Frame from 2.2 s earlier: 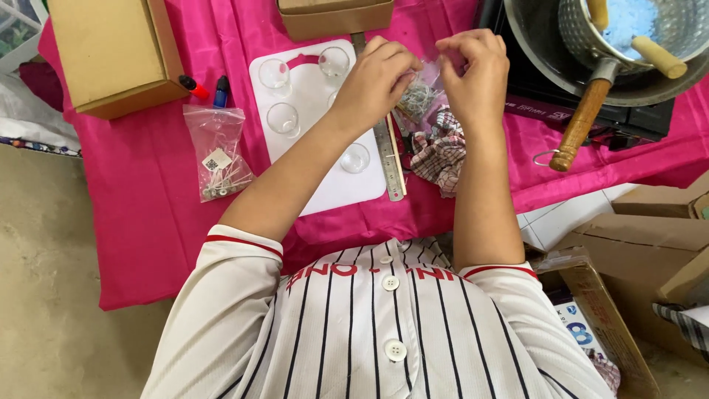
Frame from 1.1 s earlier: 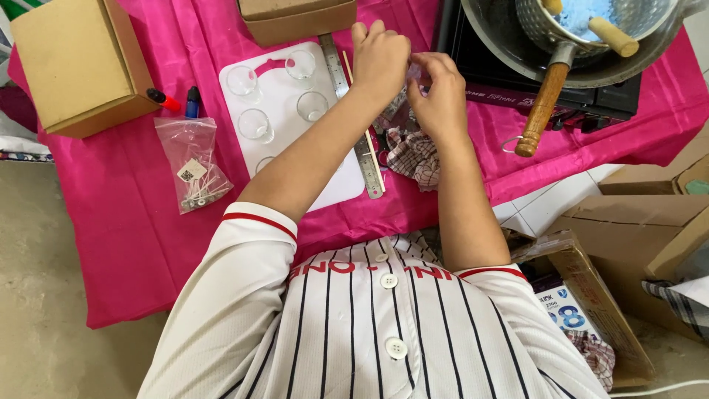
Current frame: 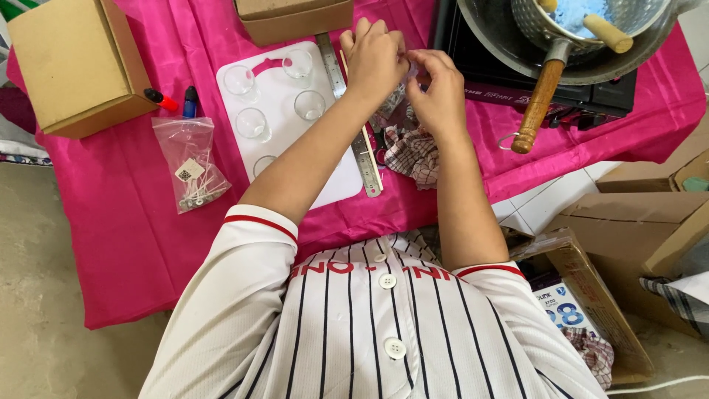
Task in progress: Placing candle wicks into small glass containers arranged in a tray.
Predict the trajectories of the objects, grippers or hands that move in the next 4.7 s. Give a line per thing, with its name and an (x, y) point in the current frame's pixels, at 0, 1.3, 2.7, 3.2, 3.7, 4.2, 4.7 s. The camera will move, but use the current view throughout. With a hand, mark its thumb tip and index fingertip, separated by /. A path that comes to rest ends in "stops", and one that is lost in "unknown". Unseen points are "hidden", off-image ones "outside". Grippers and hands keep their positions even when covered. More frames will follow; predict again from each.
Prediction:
open clear plastic bag of wicks: (395, 98) (390, 88) (382, 88) stops
white candle wick with metal tab: hidden (400, 58) (387, 56) stops
left hand: (401, 57)/(401, 56) (398, 71)/(400, 59) (390, 58)/(384, 52) (388, 55)/(389, 51) (389, 56)/(389, 54) (386, 52)/(383, 43) (387, 53)/(388, 46)
right hand: (415, 78)/(406, 54) (412, 49)/(406, 49) (383, 58)/(390, 57) (385, 58)/(389, 58) (385, 60)/(393, 62) (404, 59)/(391, 53) (385, 56)/(392, 57)

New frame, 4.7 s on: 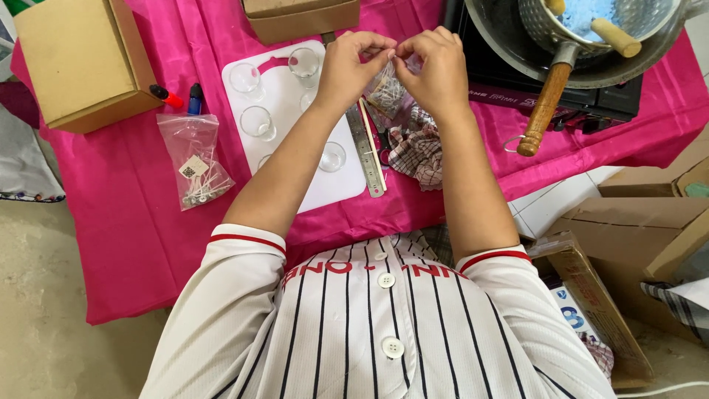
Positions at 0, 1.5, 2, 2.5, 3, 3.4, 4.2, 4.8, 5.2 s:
left hand: (394, 53)/(395, 46) (389, 46)/(390, 42) (391, 46)/(391, 41) (397, 50)/(396, 40) (391, 46)/(393, 36) (395, 48)/(395, 44) (384, 40)/(383, 35) (378, 40)/(376, 36) (375, 49)/(374, 48)
right hand: (392, 56)/(399, 57) (404, 63)/(402, 63) (400, 64)/(400, 54) (398, 51)/(402, 54) (407, 56)/(408, 57) (390, 54)/(397, 54) (398, 62)/(402, 65) (406, 68)/(409, 70) (415, 53)/(416, 54)

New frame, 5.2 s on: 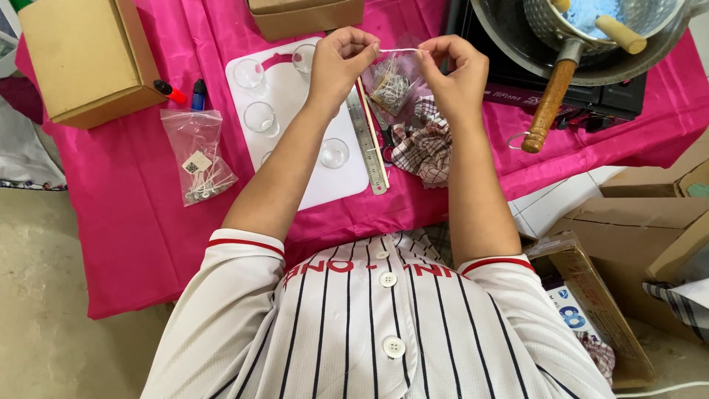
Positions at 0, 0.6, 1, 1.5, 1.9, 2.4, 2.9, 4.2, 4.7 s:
white candle wick with metal tab: (398, 50) (339, 67) (320, 93) (316, 102) (316, 102) (317, 103) (317, 101) hidden hidden
left hand: (379, 45)/(378, 45) (340, 78)/(338, 68) (318, 97)/(313, 82) (315, 95)/(309, 92) (316, 96)/(311, 96) (315, 94)/(313, 95) (310, 84)/(309, 91) (379, 70)/(376, 72) (375, 89)/(374, 78)
right hand: (420, 50)/(420, 50) (343, 55)/(343, 53) (322, 85)/(321, 84) (315, 96)/(317, 93) (315, 97)/(320, 98) (316, 98)/(318, 95) (321, 98)/(319, 92) (405, 65)/(397, 59) (394, 66)/(403, 61)

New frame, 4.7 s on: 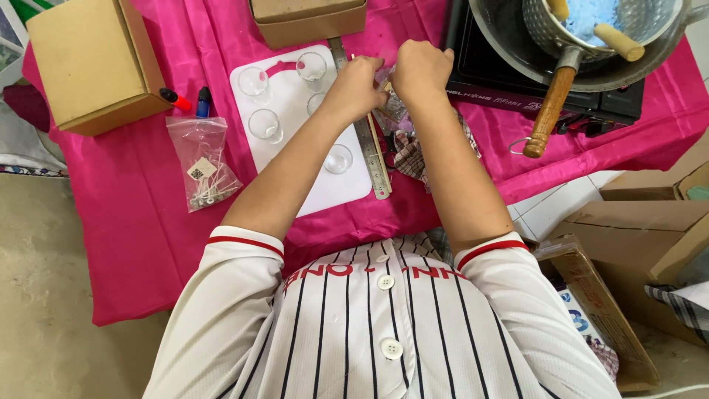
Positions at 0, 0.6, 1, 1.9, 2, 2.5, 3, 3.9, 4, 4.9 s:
white candle wick with metal tab: hidden hidden (391, 71) (391, 75) (393, 73) (406, 64) stops
left hand: (376, 97)/(375, 86) (379, 99)/(377, 90) (385, 98)/(381, 64) (389, 94)/(381, 58) (390, 92)/(383, 57) (402, 78)/(399, 69) (395, 77)/(398, 74) (405, 62)/(405, 55) (406, 61)/(404, 56) (401, 63)/(401, 60)
right hand: (394, 75)/(404, 70) (398, 70)/(399, 77) (392, 71)/(395, 78) (395, 71)/(399, 69) (395, 69)/(399, 67) (412, 52)/(415, 49) (426, 49)/(427, 50) (400, 63)/(407, 62) (399, 62)/(407, 65) (414, 64)/(407, 62)

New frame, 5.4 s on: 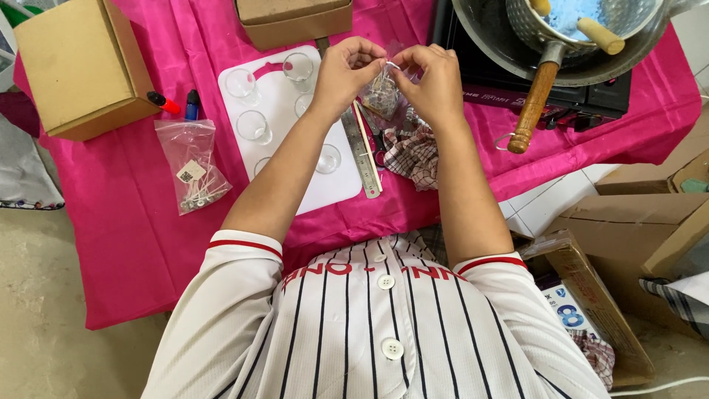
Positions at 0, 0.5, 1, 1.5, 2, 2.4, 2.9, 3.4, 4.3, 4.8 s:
left hand: (386, 62)/(385, 57) (383, 66)/(381, 62) (376, 66)/(376, 62) (377, 70)/(378, 61) (383, 74)/(383, 69) (378, 72)/(380, 65) (374, 69)/(372, 64) (371, 68)/(372, 60) (369, 71)/(375, 65) (376, 71)/(375, 68)
right hand: (391, 70)/(395, 67) (390, 71)/(398, 70) (394, 75)/(402, 73) (399, 77)/(404, 72) (391, 71)/(393, 69) (400, 69)/(401, 66) (405, 70)/(408, 67) (417, 59)/(412, 56) (409, 48)/(407, 55) (385, 47)/(386, 41)

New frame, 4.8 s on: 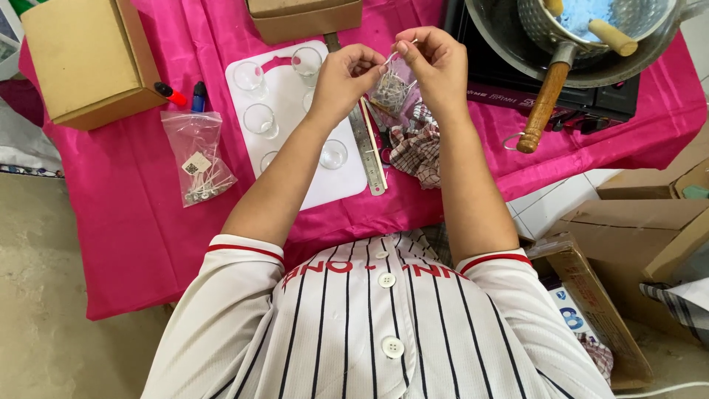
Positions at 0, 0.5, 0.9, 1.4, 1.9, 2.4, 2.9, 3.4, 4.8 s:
white candle wick with metal tab: (392, 55) (396, 60) (398, 57) (401, 55) (392, 58) (352, 90) (328, 132) (333, 152) (334, 151)
left hand: (386, 68)/(385, 65) (388, 71)/(388, 72) (390, 69)/(391, 65) (396, 64)/(396, 66) (385, 74)/(388, 68) (352, 104)/(352, 91) (339, 144)/(334, 127) (342, 170)/(332, 128) (336, 166)/(328, 137)
right hand: (396, 44)/(397, 37) (406, 38)/(408, 42) (407, 38)/(409, 44) (409, 36)/(408, 42) (401, 37)/(402, 41) (353, 66)/(361, 66) (322, 120)/(329, 118) (328, 144)/(337, 139) (327, 149)/(330, 139)

